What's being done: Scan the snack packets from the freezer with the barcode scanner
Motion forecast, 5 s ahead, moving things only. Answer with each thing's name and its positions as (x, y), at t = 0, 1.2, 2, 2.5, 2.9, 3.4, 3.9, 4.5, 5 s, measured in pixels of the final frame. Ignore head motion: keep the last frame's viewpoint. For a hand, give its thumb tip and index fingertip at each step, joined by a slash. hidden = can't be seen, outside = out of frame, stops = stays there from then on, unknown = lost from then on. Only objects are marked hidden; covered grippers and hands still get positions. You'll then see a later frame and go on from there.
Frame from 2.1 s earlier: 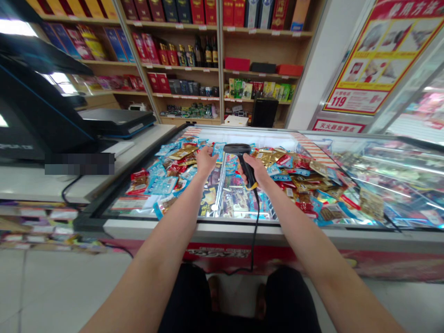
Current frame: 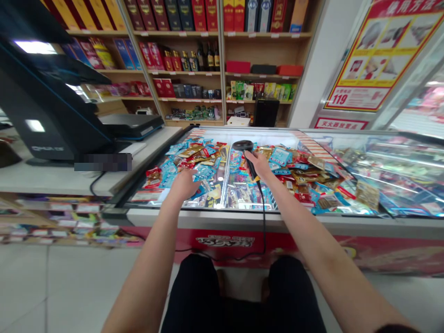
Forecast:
black barcode scanner: (246, 153) (245, 154) (247, 152) (246, 152) (246, 152) (246, 153) (241, 155) stops
blue snack packet with brown window: (197, 189) (223, 161) (219, 152) (224, 156) (230, 162) (230, 159) (220, 150) stops
left hand: (199, 183)/(200, 175) (222, 168)/(222, 158) (221, 156)/(221, 155) (224, 162)/(218, 156) (223, 159)/(220, 160) (225, 161)/(223, 161) (215, 151)/(213, 154) stops
right hand: (243, 150)/(248, 159) (243, 154)/(247, 161) (245, 151)/(248, 160) (244, 152)/(247, 161) (243, 152)/(246, 160) (244, 153)/(246, 160) (240, 156)/(244, 163) (239, 160)/(240, 166) (239, 160)/(241, 166)

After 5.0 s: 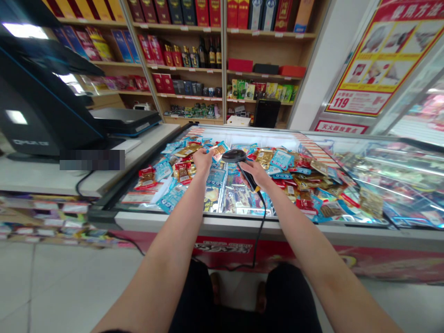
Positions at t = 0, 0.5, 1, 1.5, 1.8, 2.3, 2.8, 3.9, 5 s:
black barcode scanner: (239, 160) (239, 160) (277, 154) (307, 160) (292, 160) (247, 160) (243, 154) stops
blue snack packet with brown window: (219, 151) (220, 151) (243, 152) (280, 168) hidden hidden hidden hidden hidden
blue snack packet: hidden hidden hidden hidden hidden (217, 174) (224, 155) (221, 152) (221, 152)
left hand: (212, 151)/(209, 155) (213, 151)/(210, 155) (242, 154)/(237, 150) (277, 162)/(279, 159) (249, 167)/(252, 163) (221, 182)/(210, 175) (219, 159)/(217, 158) (218, 155)/(216, 154) (218, 155)/(215, 154)
right hand: (239, 163)/(241, 169) (238, 163)/(241, 169) (275, 152)/(273, 160) (305, 155)/(300, 163) (290, 157)/(287, 165) (243, 157)/(247, 165) (244, 150)/(240, 159) stops

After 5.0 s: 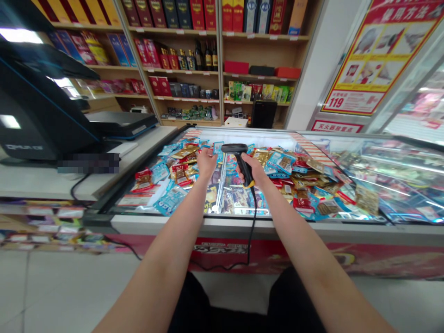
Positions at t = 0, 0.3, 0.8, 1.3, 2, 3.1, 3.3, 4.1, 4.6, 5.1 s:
black barcode scanner: (239, 155) (238, 155) (247, 155) (297, 153) (261, 158) (242, 160) (245, 158) (255, 151) (256, 144) (256, 124)
blue snack packet: (218, 153) (218, 153) (225, 154) (272, 154) hidden hidden hidden hidden hidden hidden
red snack packet: hidden hidden hidden hidden hidden hidden hidden (227, 148) (235, 150) (231, 140)
left hand: (215, 155)/(212, 155) (215, 155)/(212, 154) (224, 157)/(218, 153) (270, 157)/(269, 148) (194, 186)/(169, 174) (213, 141)/(205, 141) (213, 152)/(209, 150) (232, 157)/(223, 145) (237, 148)/(229, 149) unknown
right hand: (240, 152)/(237, 162) (241, 152)/(237, 161) (248, 150)/(244, 161) (303, 148)/(291, 158) (260, 155)/(260, 165) (241, 160)/(241, 171) (244, 157)/(244, 168) (255, 149)/(254, 159) (256, 140)/(255, 151) (247, 126)/(252, 130)

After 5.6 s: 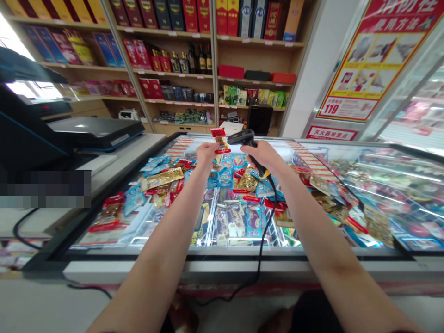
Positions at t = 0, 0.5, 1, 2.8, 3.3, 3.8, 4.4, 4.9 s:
black barcode scanner: (246, 141) (244, 143) (243, 144) (244, 145) (233, 148) (232, 148) (232, 149) (256, 141)
blue snack packet with brown window: hidden hidden hidden (212, 166) (213, 160) (212, 150) (213, 151) (227, 155)
right hand: (240, 150)/(246, 153) (239, 150)/(247, 157) (235, 152)/(245, 157) (239, 150)/(243, 156) (227, 156)/(235, 162) (231, 162)/(239, 167) (233, 164)/(242, 169) (252, 155)/(259, 157)

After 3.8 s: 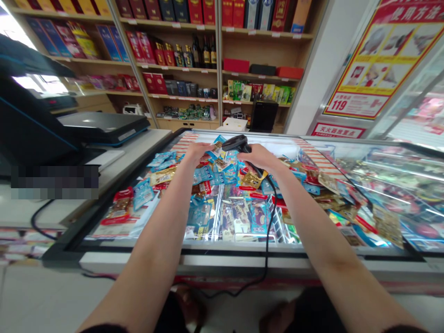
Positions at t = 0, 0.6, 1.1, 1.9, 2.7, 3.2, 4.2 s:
black barcode scanner: (239, 144) (239, 146) (264, 138) (288, 130) (261, 138) (244, 144) (242, 145)
blue snack packet with brown window: (219, 146) (219, 147) (234, 152) (262, 158) hidden hidden hidden
blue snack packet with brown window: hidden hidden hidden hidden (229, 169) (217, 169) (222, 148)
left hand: (219, 147)/(212, 147) (219, 147)/(214, 148) (231, 152)/(228, 151) (262, 162)/(262, 159) (228, 164)/(224, 162) (220, 171)/(210, 156) (219, 149)/(216, 149)
right hand: (239, 159)/(247, 163) (240, 161)/(249, 166) (259, 152)/(267, 153) (279, 143)/(287, 144) (256, 149)/(262, 153) (241, 156)/(247, 158) (240, 158)/(246, 162)

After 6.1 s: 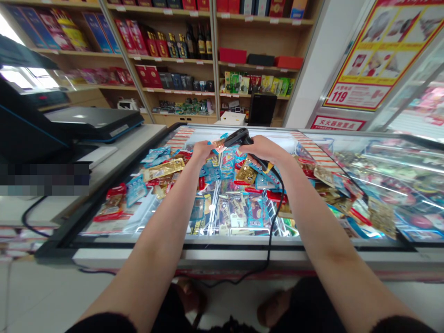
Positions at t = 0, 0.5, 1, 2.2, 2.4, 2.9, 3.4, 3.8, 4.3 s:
black barcode scanner: (241, 139) (248, 137) (295, 119) (239, 138) (232, 141) (235, 139) (236, 139) stops
blue snack packet with brown window: (220, 143) (224, 143) (260, 142) hidden hidden hidden hidden hidden hidden
blue snack packet: hidden hidden hidden (199, 172) (199, 171) (211, 148) (211, 143) (211, 141) (214, 141)
left hand: (217, 147)/(214, 146) (222, 146)/(218, 145) (256, 146)/(251, 142) (198, 169)/(198, 162) (196, 176)/(196, 168) (211, 149)/(207, 147) (214, 142)/(204, 142) (214, 141)/(204, 140) (217, 141)/(207, 140)
right hand: (240, 152)/(248, 158) (245, 151)/(255, 154) (283, 130)/(291, 133) (235, 150)/(244, 152) (227, 153)/(236, 155) (228, 150)/(238, 152) (231, 152)/(241, 155) (230, 152)/(241, 156) (234, 151)/(244, 155)

